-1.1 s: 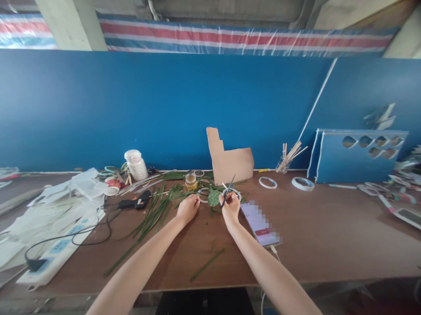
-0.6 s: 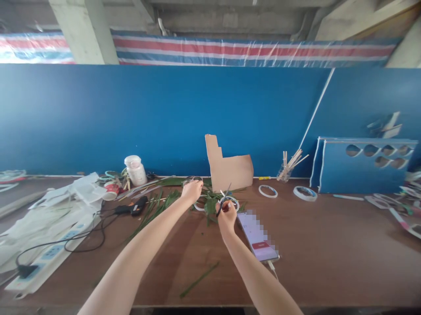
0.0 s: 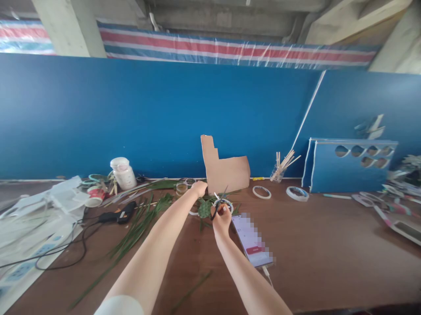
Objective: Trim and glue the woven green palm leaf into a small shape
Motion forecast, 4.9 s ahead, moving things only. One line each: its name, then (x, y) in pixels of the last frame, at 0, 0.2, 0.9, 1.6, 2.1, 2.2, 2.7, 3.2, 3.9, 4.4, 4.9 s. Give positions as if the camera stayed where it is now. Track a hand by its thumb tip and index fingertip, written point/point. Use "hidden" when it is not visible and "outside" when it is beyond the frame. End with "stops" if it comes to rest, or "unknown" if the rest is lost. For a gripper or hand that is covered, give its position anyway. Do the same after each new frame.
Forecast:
black-handled scissors: (219, 202) (219, 201) (216, 201) (216, 201) (215, 200) (216, 200) (216, 200) (215, 203) (199, 213) (209, 206) (210, 205)
woven green palm leaf piece: (205, 208) (204, 209) (202, 211) (191, 237) stops
small cardboard piece with a blue side: hidden hidden hidden (200, 187) (203, 205) (204, 205) (205, 206) (202, 209) (185, 200) (189, 203) (195, 209)
short green palm leaf strip: hidden hidden (204, 179) (205, 172) (210, 185) (210, 184) (205, 170) hidden hidden hidden hidden
left hand: (206, 192)/(206, 189) (205, 193)/(208, 191) (206, 181)/(206, 180) (205, 177)/(202, 179) (210, 191)/(207, 193) (211, 190)/(207, 193) (205, 172)/(201, 165) (191, 211)/(202, 204) (186, 202)/(186, 203) (184, 202)/(188, 206) (189, 214)/(196, 206)
right hand: (214, 208)/(219, 212) (214, 208)/(218, 212) (210, 209)/(216, 212) (210, 206)/(215, 211) (211, 206)/(216, 208) (211, 206)/(217, 208) (211, 206)/(217, 209) (207, 207)/(214, 209) (194, 218)/(203, 218) (200, 212)/(210, 211) unknown

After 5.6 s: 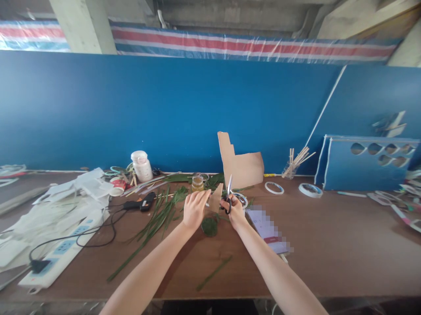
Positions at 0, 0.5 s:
left hand: (205, 201)/(211, 192) (211, 198)/(207, 205)

